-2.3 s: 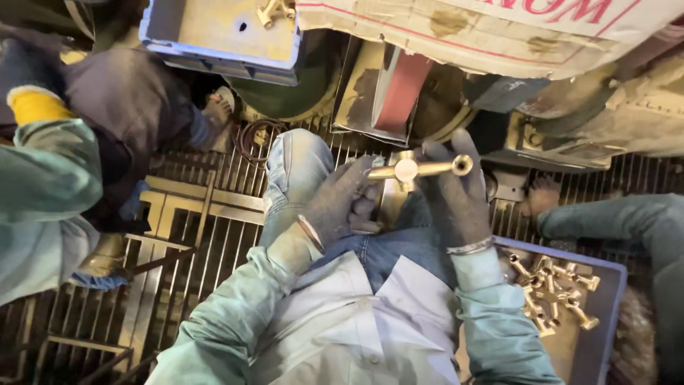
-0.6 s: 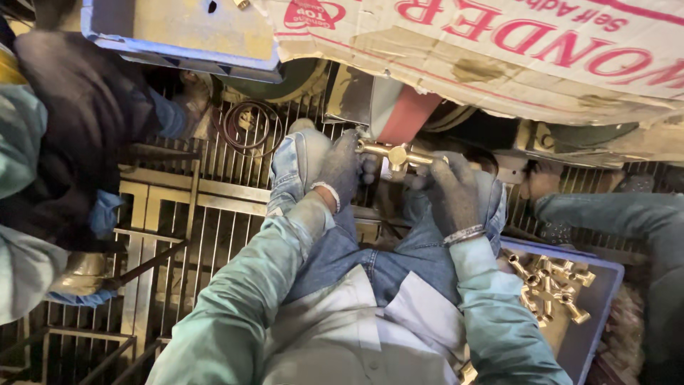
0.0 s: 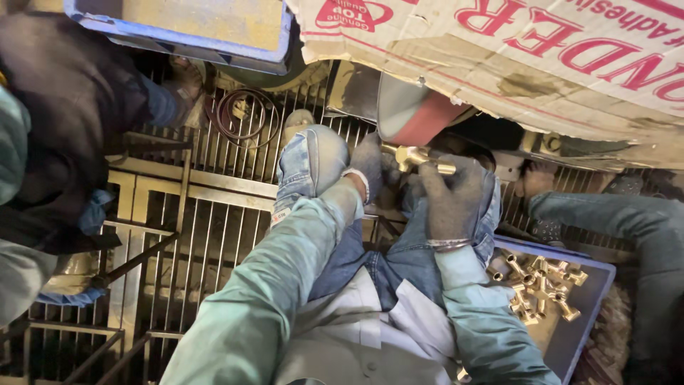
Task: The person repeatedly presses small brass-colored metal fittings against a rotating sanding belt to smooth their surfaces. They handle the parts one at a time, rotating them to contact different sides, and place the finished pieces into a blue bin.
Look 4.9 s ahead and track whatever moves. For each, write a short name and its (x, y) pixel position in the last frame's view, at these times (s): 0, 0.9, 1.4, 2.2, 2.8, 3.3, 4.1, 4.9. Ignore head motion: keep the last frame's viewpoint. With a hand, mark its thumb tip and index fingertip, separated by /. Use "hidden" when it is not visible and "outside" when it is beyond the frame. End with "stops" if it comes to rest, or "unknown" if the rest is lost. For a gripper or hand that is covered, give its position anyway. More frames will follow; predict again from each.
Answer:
brass cross-shaped fitting: (411, 157) (379, 166) (374, 149) (369, 146) (378, 158) (410, 184) (407, 155) (407, 150)
small grey rag: hidden (335, 153) (336, 133) hidden hidden (370, 163) hidden hidden
left hand: (380, 124)/(398, 135) (338, 160)/(344, 163) (336, 143)/(339, 140) (362, 155)/(349, 148) (397, 160)/(373, 151) (375, 171)/(381, 167) (368, 120)/(378, 132) (359, 107)/(375, 132)
right hand: (424, 169)/(441, 163) (427, 165)/(413, 158) (420, 148)/(407, 142) (361, 161)/(372, 159) (380, 132)/(354, 130) (455, 185)/(443, 178) (447, 158)/(438, 155) (431, 127)/(420, 126)

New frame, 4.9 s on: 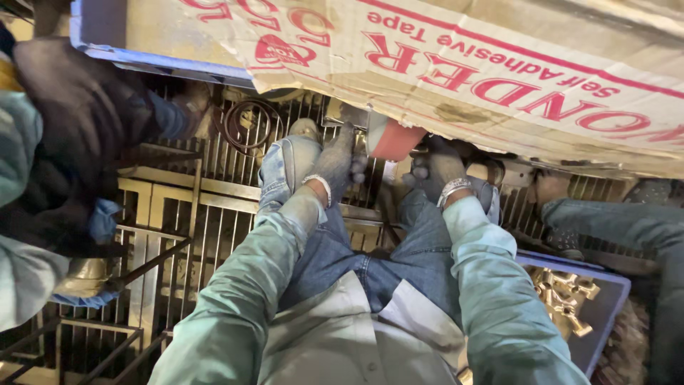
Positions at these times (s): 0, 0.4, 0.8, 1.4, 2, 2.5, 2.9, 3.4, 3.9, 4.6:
brass cross-shaped fitting: (395, 162) (395, 159) (405, 170) (370, 182) (362, 160) (361, 154) (359, 148) (356, 141) (355, 165) (388, 244)
small grey rag: hidden hidden (344, 148) (318, 163) (316, 149) hidden hidden hidden hidden (366, 214)
left hand: (346, 120)/(364, 144) (352, 131)/(362, 145) (366, 158)/(355, 138) (332, 175)/(334, 155) (328, 160)/(323, 158) (325, 145)/(325, 146) (325, 129)/(330, 142) (322, 116)/(333, 137) (308, 134)/(322, 148) (380, 252)/(382, 203)
right hand: (420, 137)/(410, 136) (423, 164)/(427, 142) (440, 166)/(426, 159) (418, 171)/(396, 172) (397, 137)/(372, 148) (399, 141)/(379, 152) (398, 140)/(386, 147) (387, 141)/(380, 143) (406, 171)/(395, 168) (386, 252)/(384, 235)

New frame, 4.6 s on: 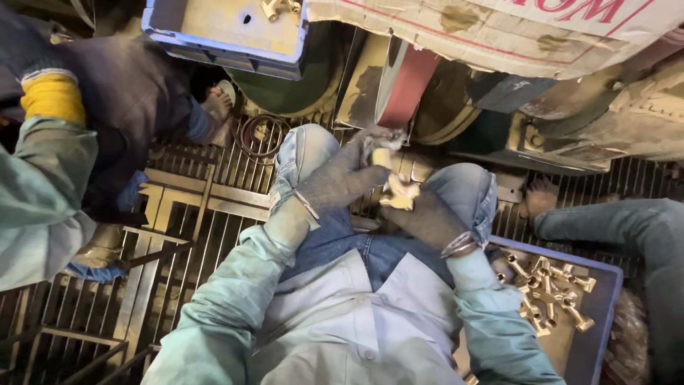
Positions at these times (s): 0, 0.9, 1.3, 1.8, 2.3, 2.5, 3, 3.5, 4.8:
brass cross-shaped fitting: (399, 190) (400, 141) (402, 142) (404, 141) (405, 140) (413, 133) (392, 139) (375, 133) (368, 127)
small grey rag: (383, 140) hidden hidden hidden hidden (365, 111) (346, 116) (336, 120) hidden
left hand: (395, 168)/(396, 136) (364, 110)/(379, 123) (364, 116)/(374, 127) (363, 110)/(372, 123) (374, 115)/(374, 128) (378, 122)/(373, 113) (357, 134)/(357, 116) (345, 126)/(342, 128) (342, 100)/(348, 119)
right hand: (395, 214)/(392, 200) (433, 142)/(426, 140) (431, 145)/(428, 145) (407, 147)/(415, 120) (430, 136)/(428, 128) (441, 129)/(437, 127) (419, 147)/(414, 137) (409, 113)/(385, 128) (394, 141)/(391, 141)

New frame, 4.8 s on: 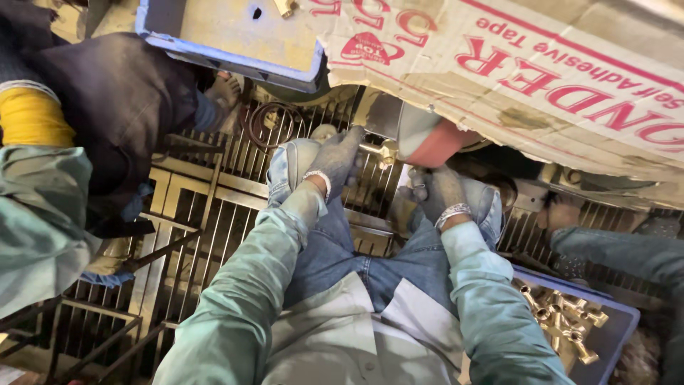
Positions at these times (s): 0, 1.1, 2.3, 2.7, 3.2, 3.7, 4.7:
brass cross-shaped fitting: (387, 153) (435, 235) (419, 185) (429, 172) (429, 177) (423, 263) (411, 174)
small grey rag: hidden (382, 193) hidden hidden hidden (397, 191) hidden
left hand: (360, 126)/(366, 142) (382, 216)/(387, 191) (415, 177)/(416, 166) (416, 175)/(412, 164) (417, 174)/(411, 169) (400, 206)/(401, 197) (380, 140)/(382, 153)
right hand: (415, 169)/(411, 167) (420, 247)/(452, 204) (429, 171)/(427, 165) (430, 187)/(431, 176) (439, 142)/(412, 161) (438, 257)/(421, 235) (436, 171)/(431, 171)

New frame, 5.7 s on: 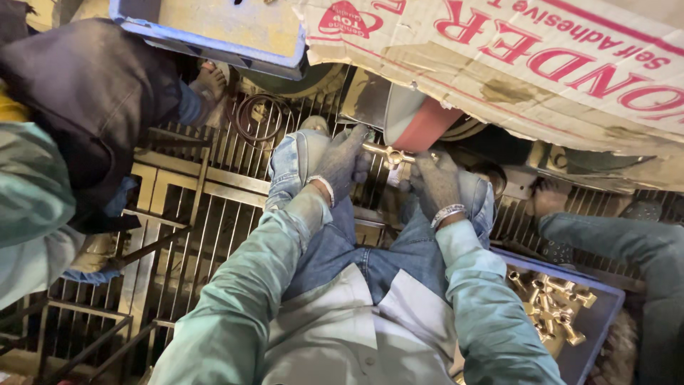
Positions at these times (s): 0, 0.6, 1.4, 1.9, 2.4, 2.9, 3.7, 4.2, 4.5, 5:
brass cross-shaped fitting: (393, 156) (391, 156) (354, 168) (247, 8) stops
brass cross-shaped fitting: hidden hidden hidden hidden hidden (531, 320) (500, 247) (410, 197) (415, 174) (409, 163)
small grey rag: hidden hidden (319, 113) (275, 83) (355, 157) (365, 159) (397, 187) (366, 171) (370, 152) hidden
left hand: (364, 125)/(363, 138) (358, 127)/(364, 139) (326, 123)/(325, 113) (254, 65)/(278, 72) (356, 165)/(361, 167) (363, 164)/(368, 168) (395, 206)/(399, 201) (367, 178)/(371, 186) (382, 157)/(381, 158) (364, 131)/(380, 145)
right hand: (420, 150)/(418, 153) (417, 144)/(415, 150) (381, 216)/(390, 193) (388, 197)/(387, 188) (537, 259)/(564, 250) (515, 309)/(560, 326) (475, 266)/(504, 244) (464, 204)/(437, 195) (462, 185)/(441, 174) (448, 175)/(441, 168)

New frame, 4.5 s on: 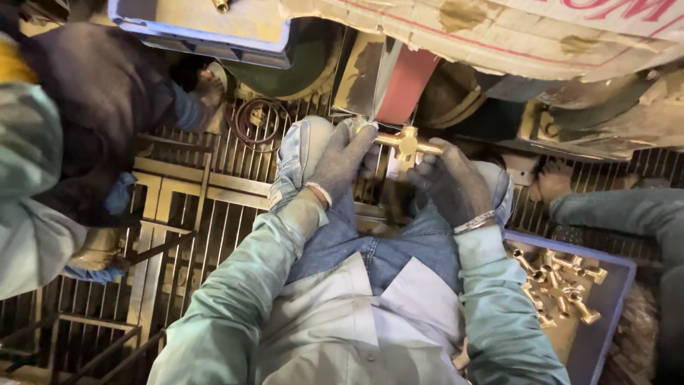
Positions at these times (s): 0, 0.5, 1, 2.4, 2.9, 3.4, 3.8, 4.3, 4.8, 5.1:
brass cross-shaped fitting: (406, 144) (401, 138) (403, 141) (369, 131) (366, 128) (365, 130) (380, 158) (400, 137) stops
small grey rag: (360, 126) hidden hidden (329, 117) (328, 119) (330, 134) (332, 147) hidden hidden hidden
left hand: (372, 129)/(372, 133) (354, 109)/(371, 124) (368, 116)/(387, 120) (331, 124)/(337, 127) (340, 130)/(338, 126) (364, 132)/(345, 124) (341, 159)/(339, 148) (361, 109)/(378, 122) (359, 108)/(371, 121) (355, 102)/(368, 116)
right hand: (453, 150)/(431, 143) (440, 145)/(432, 141) (426, 149)/(431, 143) (412, 125)/(400, 127) (382, 128)/(375, 119) (362, 150)/(373, 146) (415, 155)/(397, 149) (438, 141)/(428, 137) (440, 130)/(424, 130) (414, 140)/(426, 131)

